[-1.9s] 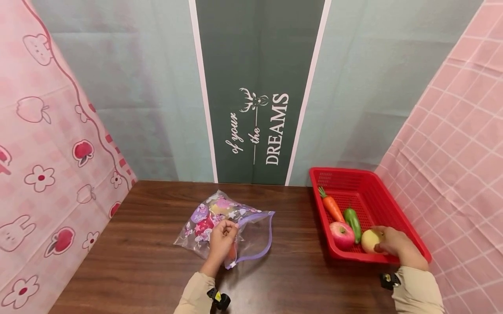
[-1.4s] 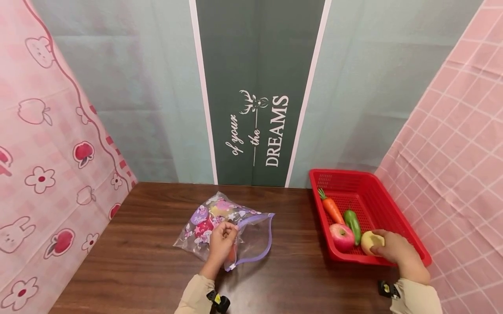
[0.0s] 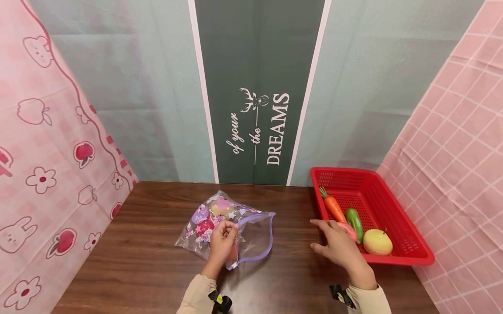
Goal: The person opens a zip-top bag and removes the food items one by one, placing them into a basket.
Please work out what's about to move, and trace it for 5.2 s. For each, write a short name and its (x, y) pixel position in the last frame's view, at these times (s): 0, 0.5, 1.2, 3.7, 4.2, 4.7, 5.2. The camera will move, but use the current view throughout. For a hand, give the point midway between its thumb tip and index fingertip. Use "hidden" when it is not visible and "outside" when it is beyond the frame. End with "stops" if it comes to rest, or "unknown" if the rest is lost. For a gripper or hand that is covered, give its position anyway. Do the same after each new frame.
red bell pepper: (207, 230) (207, 230) (207, 230) hidden hidden (225, 219) (240, 230)
left hand: (241, 230) (239, 228) (239, 228) (233, 221) (234, 223) stops
right hand: (318, 236) (294, 238) (263, 244) unknown

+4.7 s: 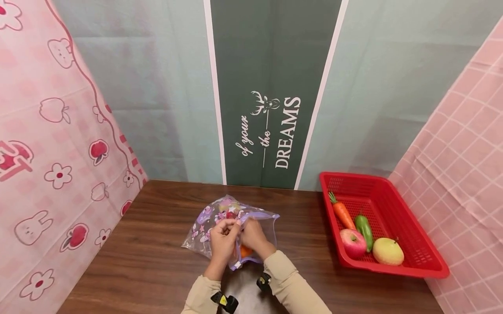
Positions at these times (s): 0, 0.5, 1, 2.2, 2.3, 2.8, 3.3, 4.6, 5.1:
red bell pepper: (233, 221) (247, 232) (257, 234) (282, 229) (284, 229) (294, 223) (302, 217) (338, 205) (349, 204)
right hand: (242, 229) (248, 234) (259, 237) (289, 232) (291, 231) (300, 224) (312, 219) (351, 206) (360, 204)

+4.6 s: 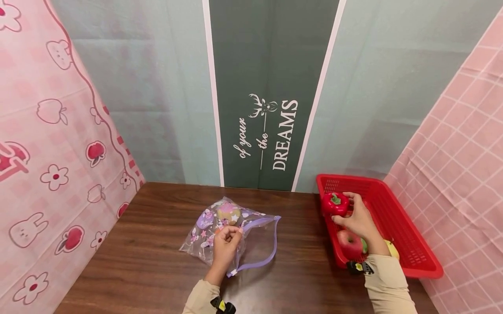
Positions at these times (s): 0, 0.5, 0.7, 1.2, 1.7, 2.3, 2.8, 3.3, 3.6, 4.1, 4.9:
red bell pepper: (335, 206) (346, 205) (350, 205) (355, 207) (363, 207) (372, 212) (376, 216) (375, 221) (374, 223) stops
right hand: (347, 207) (357, 205) (361, 206) (366, 208) (374, 208) (387, 214) (389, 217) (387, 229) (385, 235) (386, 229) (380, 220)

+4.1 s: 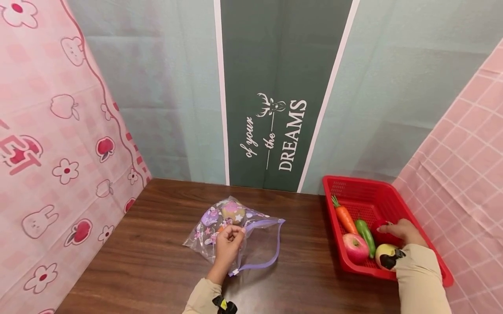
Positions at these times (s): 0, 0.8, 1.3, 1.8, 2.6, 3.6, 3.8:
right hand: (393, 234) (387, 224) (375, 227) (351, 227) (315, 240) (283, 249) (274, 247)

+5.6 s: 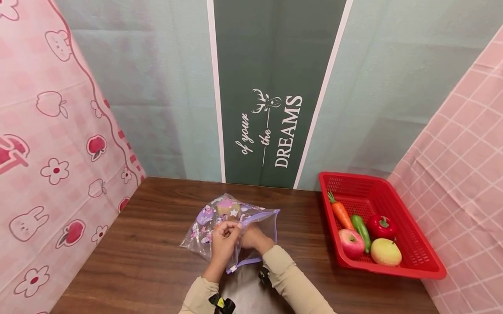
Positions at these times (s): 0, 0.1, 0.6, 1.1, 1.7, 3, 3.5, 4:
small orange pumpkin: hidden hidden hidden hidden (249, 235) (269, 231) (280, 226) (295, 221)
right hand: (235, 237) (235, 238) (231, 240) (235, 239) (250, 240) (273, 233) (283, 227) (299, 221)

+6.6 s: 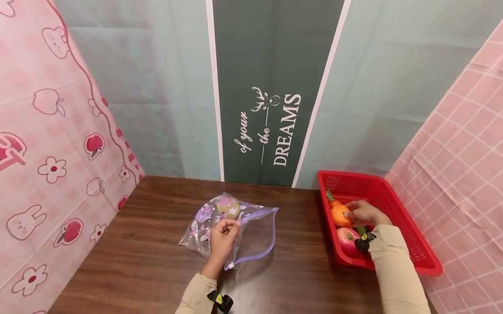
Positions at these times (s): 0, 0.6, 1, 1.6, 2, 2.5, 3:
right hand: (352, 216) (355, 224) (353, 226) (353, 223) (353, 218) (346, 220) (332, 223)

